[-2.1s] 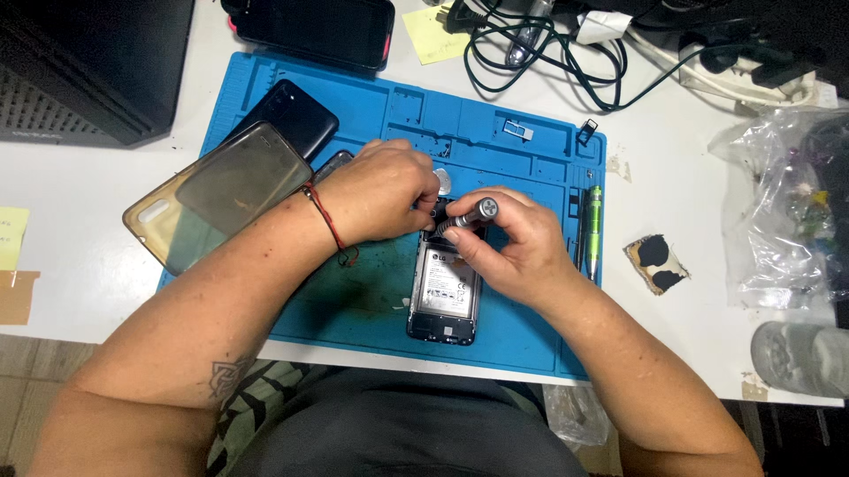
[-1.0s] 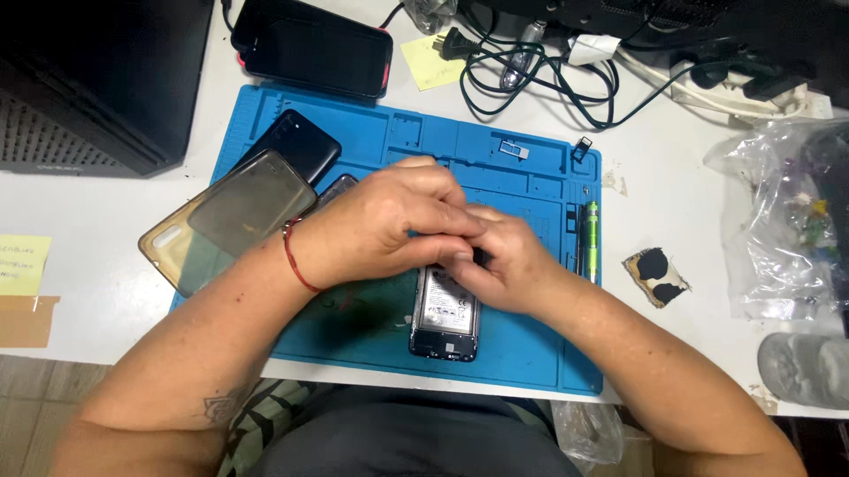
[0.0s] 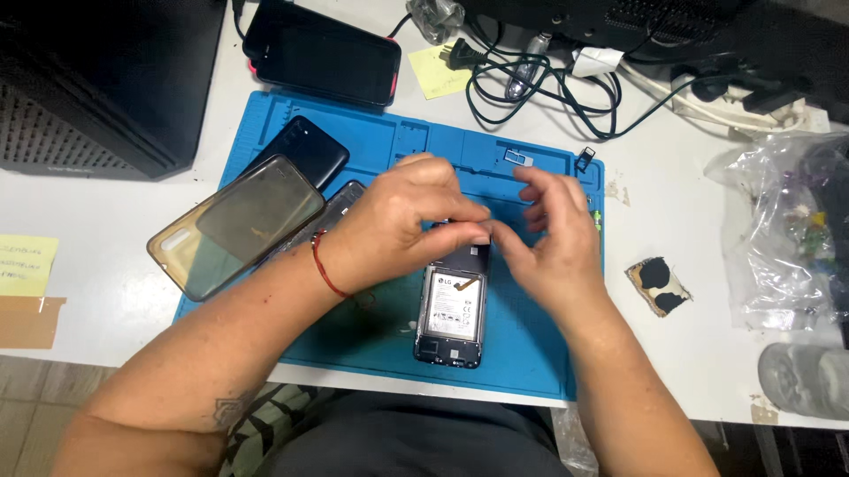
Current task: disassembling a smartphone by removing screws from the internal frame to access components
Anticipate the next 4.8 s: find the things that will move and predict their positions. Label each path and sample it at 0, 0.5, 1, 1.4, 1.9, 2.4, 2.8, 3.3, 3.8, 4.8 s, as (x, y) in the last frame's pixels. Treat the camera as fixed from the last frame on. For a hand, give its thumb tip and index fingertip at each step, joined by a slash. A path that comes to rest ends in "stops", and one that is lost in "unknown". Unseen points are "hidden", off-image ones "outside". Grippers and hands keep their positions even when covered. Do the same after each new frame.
silver precision screwdriver: (486, 227) (486, 225) (486, 221) (493, 224) (497, 225) (495, 226) (503, 223) (490, 229) (493, 234) (472, 245)
left hand: (487, 232)/(486, 220) (490, 227)/(492, 218) (488, 219)/(497, 169) (440, 211)/(450, 211) (425, 257)/(425, 260) (427, 256)/(430, 256) (425, 262)/(427, 252) (425, 261)/(426, 252) (424, 250)/(420, 249) (431, 240)/(435, 229)
right hand: (491, 222)/(521, 170) (479, 232)/(500, 174) (449, 243)/(467, 246) (466, 237)/(473, 216) (472, 238)/(480, 216) (470, 241)/(477, 219) (479, 238)/(487, 219) (468, 243)/(475, 239) (466, 246)/(469, 228) (444, 256)/(444, 236)

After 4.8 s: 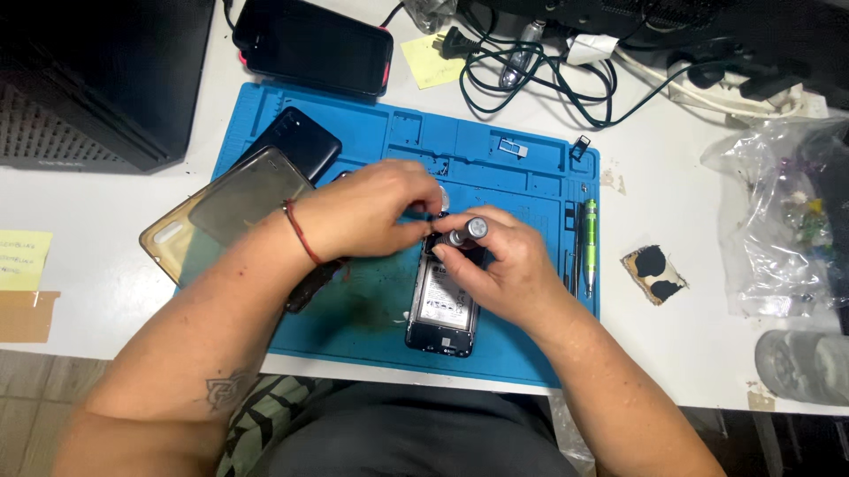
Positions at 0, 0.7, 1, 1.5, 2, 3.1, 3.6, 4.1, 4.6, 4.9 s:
silver precision screwdriver: (464, 235) (465, 229) (454, 207) (451, 204) (455, 210) (523, 180) (555, 178) (524, 189) (489, 232) (485, 242)
left hand: (425, 230)/(428, 220) (480, 244)/(488, 223) (464, 215)/(473, 201) (460, 209)/(463, 196) (465, 213)/(466, 199) (453, 241)/(485, 207) (437, 193)/(444, 191) (409, 281)/(431, 204) (436, 252)/(440, 211) (437, 259)/(451, 219)
right hand: (437, 246)/(436, 226) (440, 256)/(438, 220) (445, 236)/(476, 169) (439, 234)/(475, 154) (429, 235)/(442, 227) (503, 186)/(516, 168) (538, 176)/(538, 169) (507, 198)/(513, 193) (470, 263)/(468, 215) (471, 258)/(470, 205)

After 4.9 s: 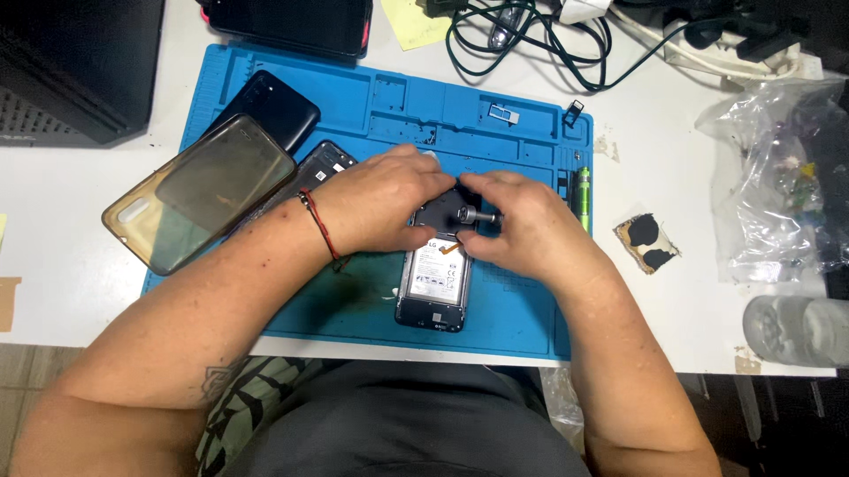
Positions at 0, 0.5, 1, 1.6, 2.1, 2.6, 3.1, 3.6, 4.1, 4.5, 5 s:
silver precision screwdriver: (478, 216) (476, 220) (499, 195) (419, 249) (478, 200) (495, 170) (481, 184) (487, 178) (531, 157) (538, 170) (534, 164)
opened LG smartphone: (436, 260) (436, 263) (432, 263) (432, 263) (432, 263) (432, 263) (439, 262) (437, 259) (451, 235) (464, 236) (437, 235)
black plastic motherboard cover: (443, 211) (441, 209) (442, 192) (375, 208) (377, 202) (373, 199) (373, 187) stops
yellowed clear phone case: (199, 193) (199, 193) (188, 188) (185, 193) stops
dark blue smartphone: (276, 109) (276, 109) (257, 102) (255, 103) (268, 113) stops
black phone back cover: (310, 172) (310, 172) (287, 247) (281, 215) stops
left hand: (428, 235)/(442, 192) (433, 236)/(441, 191) (386, 180)/(393, 134) (342, 191)/(350, 158) (386, 219)/(386, 169) (371, 233)/(388, 177) (410, 335)/(407, 292) (403, 331)/(400, 296) (481, 290)/(427, 161) (465, 276)/(450, 161) (442, 269)/(417, 151)
right hand: (464, 233)/(462, 178) (467, 236)/(460, 178) (469, 205)/(472, 188) (412, 232)/(398, 214) (449, 195)/(447, 176) (485, 170)/(471, 168) (472, 189)/(473, 181) (469, 190)/(472, 201) (490, 161)/(490, 171) (503, 181)/(502, 191) (500, 168)/(497, 174)

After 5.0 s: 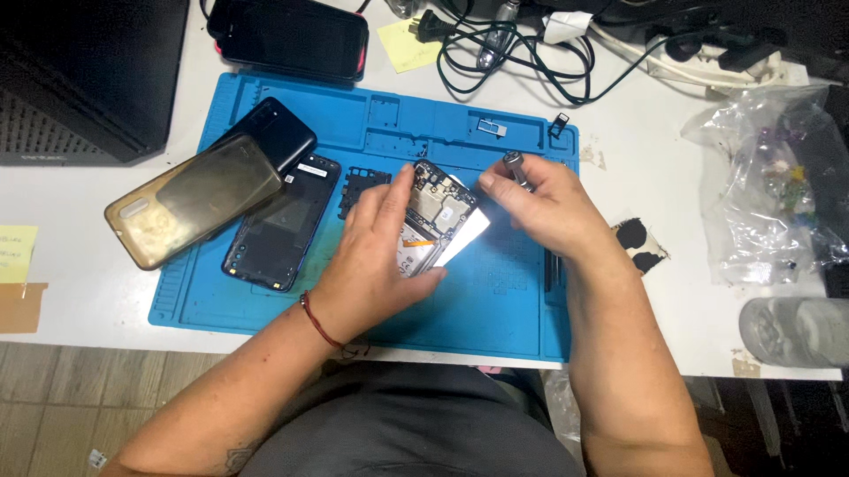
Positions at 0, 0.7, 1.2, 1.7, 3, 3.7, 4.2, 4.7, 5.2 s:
silver precision screwdriver: (517, 171) (510, 184) (521, 172) (539, 277) (424, 308) (524, 167) (496, 181) (490, 183) (489, 181)
opened LG smartphone: (422, 236) (408, 223) (426, 233) (456, 236) (426, 261) (433, 275) stops
left hand: (433, 272)/(407, 161) (423, 231)/(399, 164) (436, 258)/(449, 183) (423, 237)/(452, 223) (391, 304)/(390, 302) (453, 262)/(457, 207) (445, 266)/(441, 214) (445, 266)/(444, 217) (449, 266)/(449, 218)
right hand: (485, 176)/(485, 182) (480, 191)/(479, 197) (466, 195)/(489, 145) (463, 247)/(473, 240) (441, 359)/(413, 305) (512, 153)/(495, 154) (475, 171)/(473, 179) (472, 175)/(468, 181) (470, 175)/(468, 178)

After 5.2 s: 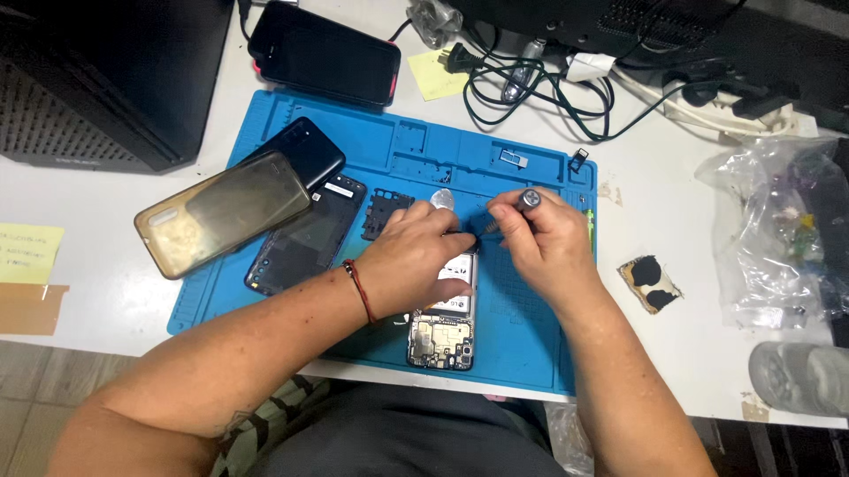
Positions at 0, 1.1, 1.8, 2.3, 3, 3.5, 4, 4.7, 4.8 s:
silver precision screwdriver: (513, 212) (514, 209) (508, 200) (505, 195) (500, 185) (505, 192) (524, 200) (537, 197) (546, 193)
left hand: (466, 291)/(468, 243) (530, 222)/(546, 200) (523, 209)/(536, 188) (520, 204)/(531, 183) (516, 191)/(524, 171) (520, 198)/(531, 177) (505, 191)/(516, 153) (483, 217)/(487, 214) (481, 212)/(485, 209)
right hand: (496, 205)/(493, 207) (505, 229)/(513, 233) (501, 232)/(503, 226) (504, 227)/(537, 163) (539, 190)/(585, 139) (509, 216)/(528, 157) (491, 218)/(505, 200) (504, 207)/(517, 186) (513, 201)/(526, 182)

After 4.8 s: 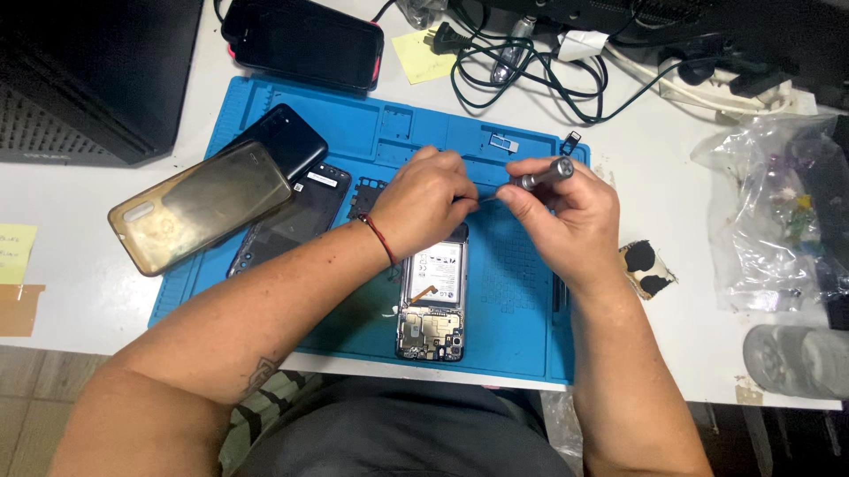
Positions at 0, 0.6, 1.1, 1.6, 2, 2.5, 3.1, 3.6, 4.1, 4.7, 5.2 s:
silver precision screwdriver: (535, 180) (500, 207) (499, 215) (497, 205) (501, 208) (495, 195) (510, 197) (529, 179) (515, 189) (488, 197) (486, 196)
left hand: (470, 201)/(473, 197) (464, 201)/(468, 200) (514, 233)/(522, 200) (511, 216)/(519, 194) (517, 219)/(523, 195) (511, 207)/(516, 183) (499, 190)/(507, 151) (478, 229)/(485, 217) (460, 192)/(471, 185) (449, 176)/(458, 175) (447, 177)/(455, 177)
right hand: (501, 189)/(514, 168) (472, 223)/(481, 204) (470, 233)/(495, 233) (478, 252)/(488, 165) (477, 244)/(523, 129) (497, 213)/(547, 118) (480, 218)/(490, 202) (498, 192)/(512, 167) (485, 198)/(498, 175) (459, 209)/(469, 188) (457, 208)/(466, 186)

